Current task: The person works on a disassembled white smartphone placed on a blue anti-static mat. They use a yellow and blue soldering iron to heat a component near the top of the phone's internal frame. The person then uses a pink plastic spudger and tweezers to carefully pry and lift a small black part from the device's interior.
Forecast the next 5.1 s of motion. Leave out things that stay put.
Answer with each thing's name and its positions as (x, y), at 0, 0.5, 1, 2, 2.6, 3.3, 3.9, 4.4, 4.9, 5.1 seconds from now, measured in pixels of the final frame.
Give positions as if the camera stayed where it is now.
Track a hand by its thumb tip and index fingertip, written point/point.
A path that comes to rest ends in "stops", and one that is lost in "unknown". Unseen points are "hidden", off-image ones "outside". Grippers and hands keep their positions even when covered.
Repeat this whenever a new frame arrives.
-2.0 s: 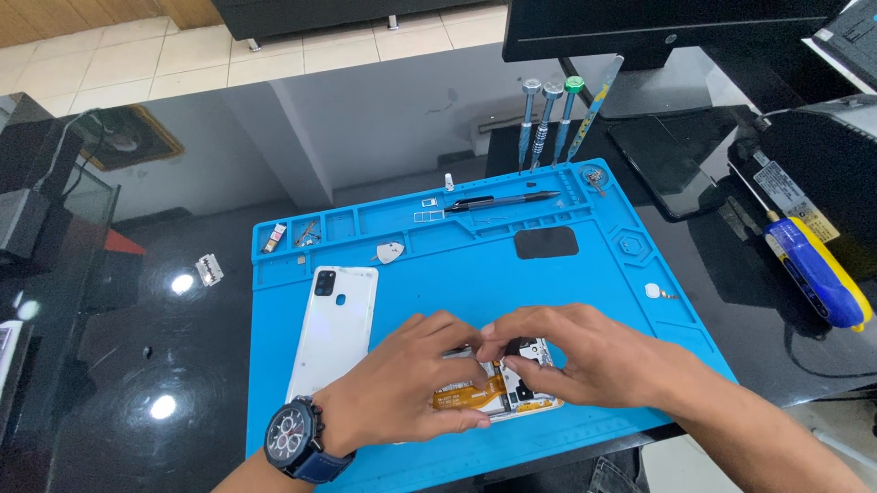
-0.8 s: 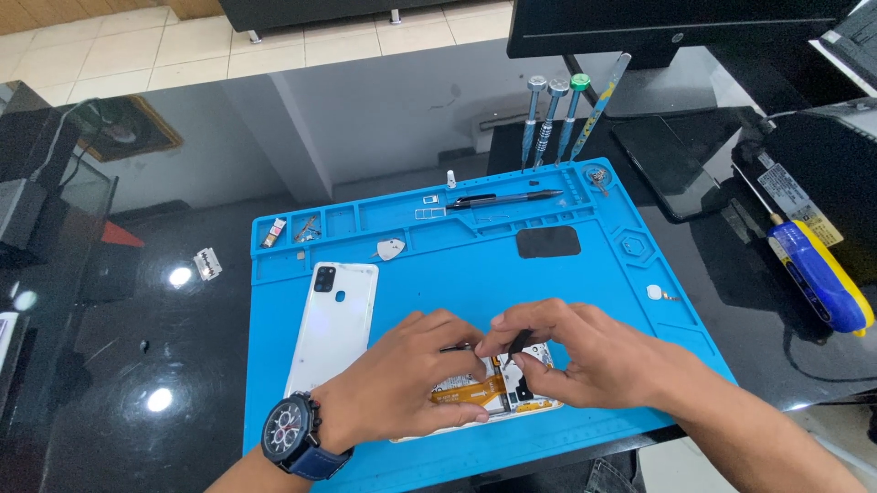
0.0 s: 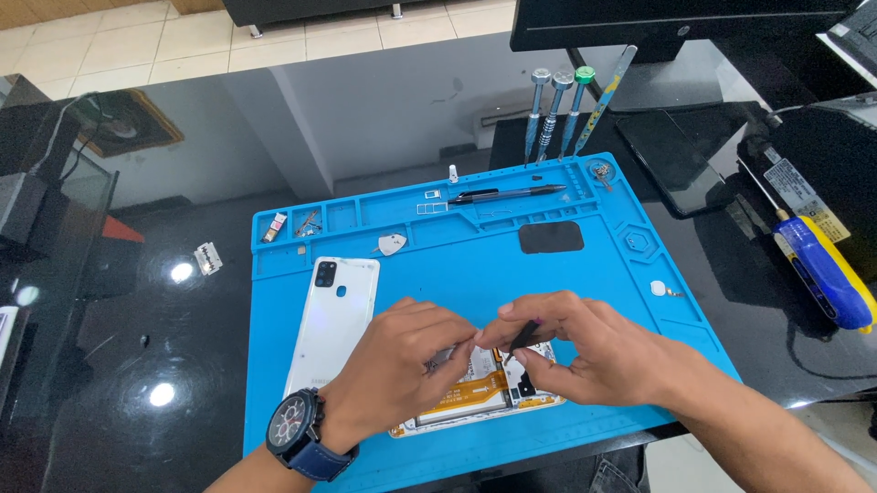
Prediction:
left hand: (475, 346)/(476, 346) (472, 348)/(465, 350) (335, 272)/(290, 194) (347, 252)/(295, 175) (477, 372)/(485, 336) (463, 339)/(419, 241) (490, 370)/(495, 312) (491, 389)/(494, 344) (489, 389)/(491, 338) (483, 356)/(471, 271)
right hand: (519, 360)/(505, 316) (517, 363)/(497, 316) (515, 376)/(490, 339) (518, 379)/(487, 339) (519, 369)/(492, 313) (517, 372)/(490, 319) (518, 375)/(491, 331) (514, 372)/(491, 310) (517, 367)/(493, 311) (520, 365)/(500, 310)

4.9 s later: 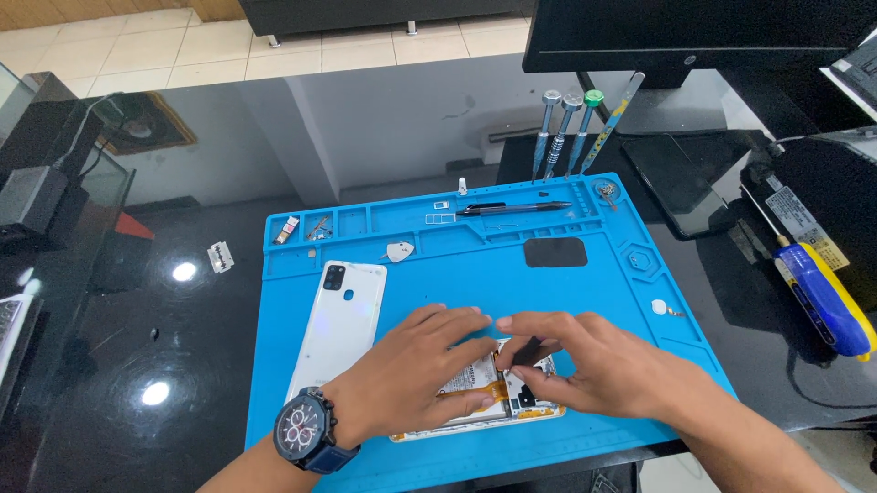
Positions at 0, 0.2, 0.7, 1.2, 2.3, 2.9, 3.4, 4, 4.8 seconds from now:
black screwdriver with pink cap: (528, 351) (530, 348) (537, 340) (577, 261) (460, 338) (466, 358) (470, 356) (472, 356) (499, 355)
metal tweezers with yellow markings: (612, 123) (612, 123) (612, 123) (612, 123) (612, 123) (633, 134) (673, 140) (665, 141) (690, 421)
left hand: (491, 398)/(495, 348) (487, 365)/(479, 280) (480, 348)/(458, 278) (504, 398)/(509, 382) (472, 354)/(474, 333) (479, 371)/(490, 356) (484, 371)/(490, 354) (486, 371)/(492, 355) (512, 380)/(540, 337)
right hand: (520, 377)/(498, 320) (523, 375)/(505, 319) (531, 365)/(519, 309) (566, 301)/(594, 214) (533, 306)/(533, 279) (601, 151)/(603, 150) (626, 154)/(627, 152) (618, 158)/(621, 157) (620, 381)/(628, 367)

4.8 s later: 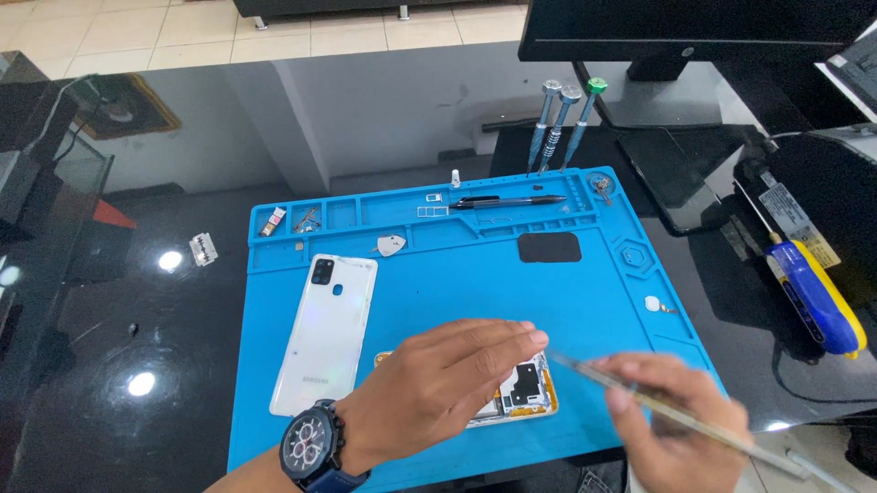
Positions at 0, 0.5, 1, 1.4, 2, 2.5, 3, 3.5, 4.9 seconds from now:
black screwdriver with pink cap: (492, 354) (512, 354) (500, 354) (505, 350) (511, 343) (513, 349) (512, 353) (505, 349) (491, 353)
metal tweezers with yellow markings: (685, 422) (606, 453) (583, 446) (596, 441) (585, 443) (557, 451) (556, 451) (556, 449) (552, 456)
left hand: (505, 379)/(534, 335) (509, 374)/(527, 333) (500, 372)/(520, 333) (506, 374)/(524, 333) (512, 371)/(524, 321) (508, 367)/(526, 329) (507, 374)/(521, 336) (504, 375)/(510, 332) (509, 379)/(492, 328)
right hand: (613, 379)/(621, 364) (551, 418)/(559, 414) (545, 412)/(547, 411) (547, 409)/(543, 401) (542, 415)/(542, 405) (524, 421)/(538, 429) (527, 420)/(540, 436) (526, 417)/(538, 430) (520, 422)/(537, 440)

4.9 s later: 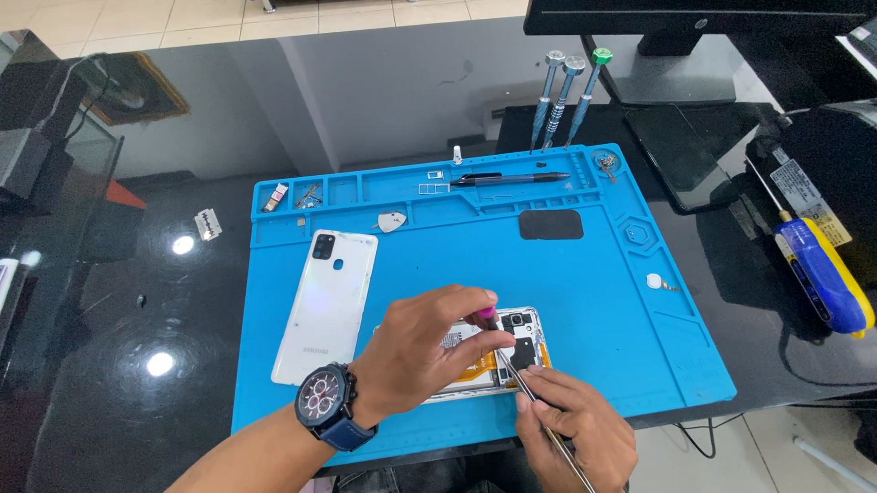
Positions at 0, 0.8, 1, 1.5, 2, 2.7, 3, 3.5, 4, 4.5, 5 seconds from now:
black screwdriver with pink cap: (489, 325) (492, 311) (492, 310) (491, 319) (474, 302) (472, 296) (468, 296) (467, 301) (463, 302) stops
metal tweezers with yellow markings: (547, 426) (544, 423) (543, 421) (545, 418) (591, 426) (778, 374) (758, 299) (722, 288) (740, 175) (640, 99) (623, 90)
left hand: (507, 351)/(490, 299) (497, 339)/(492, 279) (497, 335)/(490, 280) (499, 346)/(497, 290) (479, 333)/(451, 266) (475, 334)/(449, 267) (472, 336)/(446, 267) (469, 341)/(450, 277) (469, 339)/(451, 282) stops
right hand: (517, 395)/(534, 412) (518, 395)/(534, 412) (518, 394)/(535, 413) (517, 394)/(534, 411) (569, 396)/(586, 416) (728, 318)/(749, 341) (699, 259)/(718, 268) (672, 264)/(695, 259) (667, 165)/(682, 154) (604, 122)/(622, 100) (592, 125)/(611, 93)

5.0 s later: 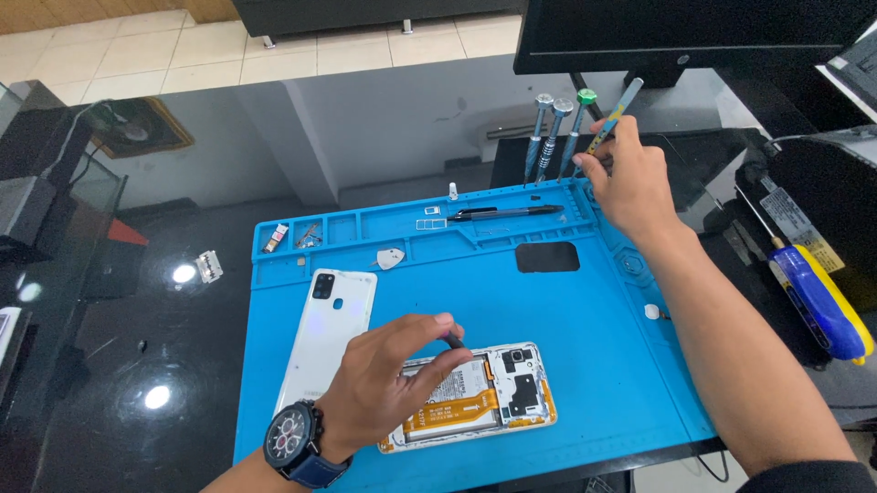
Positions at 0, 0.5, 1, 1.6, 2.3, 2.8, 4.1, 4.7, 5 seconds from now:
disassembled white smartphone: (466, 396) (466, 396) (466, 396) (466, 396) (466, 396) (466, 396) (471, 287) (441, 296) (467, 345)
black screwdriver with pink cap: (454, 341) (449, 334) (421, 333) (417, 344) (433, 326) (537, 280) (556, 233) (530, 291) (624, 191)
left hand: (462, 376)/(442, 326) (455, 373)/(435, 317) (449, 380)/(449, 329) (464, 388)/(432, 324) (425, 349)/(417, 317) (453, 418)/(437, 294) (442, 342)/(419, 285) (466, 365)/(427, 255) (464, 399)/(455, 295)
right hand: (579, 161)/(596, 131) (678, 140)/(669, 122) (514, 267)/(515, 259) (516, 266)/(516, 253) (487, 337)/(486, 300) (527, 284)/(530, 270) (520, 272)/(557, 264) (492, 330)/(543, 311) (587, 196)/(612, 225)

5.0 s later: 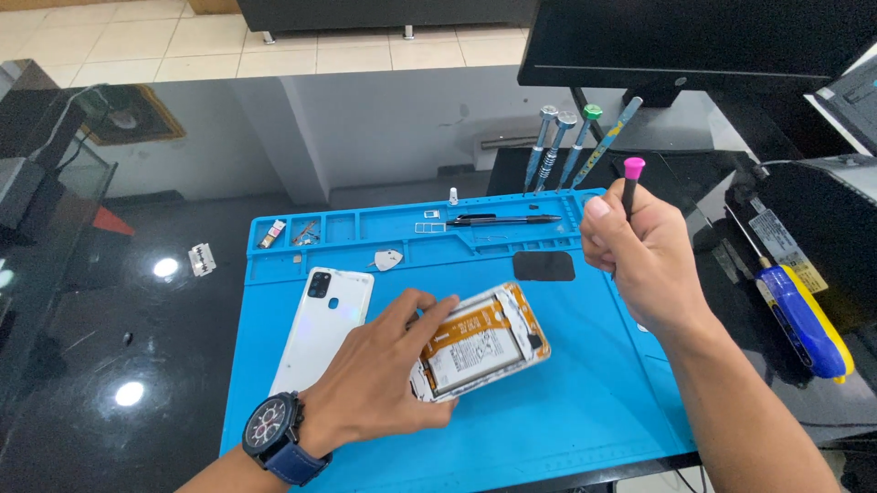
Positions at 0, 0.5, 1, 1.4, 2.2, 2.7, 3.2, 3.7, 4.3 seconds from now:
disassembled white smartphone: (463, 349) (461, 369) (463, 381) (462, 384) (454, 389) (451, 389) stops
black screwdriver with pink cap: (628, 203) (628, 270) (603, 395) (589, 399) (553, 400) (556, 394) stops
left hand: (460, 403)/(454, 299) (453, 424)/(467, 350) (457, 433)/(473, 373) (457, 439)/(472, 374) (454, 445)/(472, 375) (457, 444)/(473, 375) (459, 443)/(474, 376) (456, 443)/(471, 374) (445, 451)/(468, 376)
right hand: (592, 206)/(614, 235) (618, 265)/(594, 249) (588, 393)/(639, 360) (573, 405)/(618, 372) (537, 425)/(563, 369) (532, 414)/(569, 359) (537, 421)/(581, 362) (539, 420)/(580, 383) (543, 418)/(584, 379)

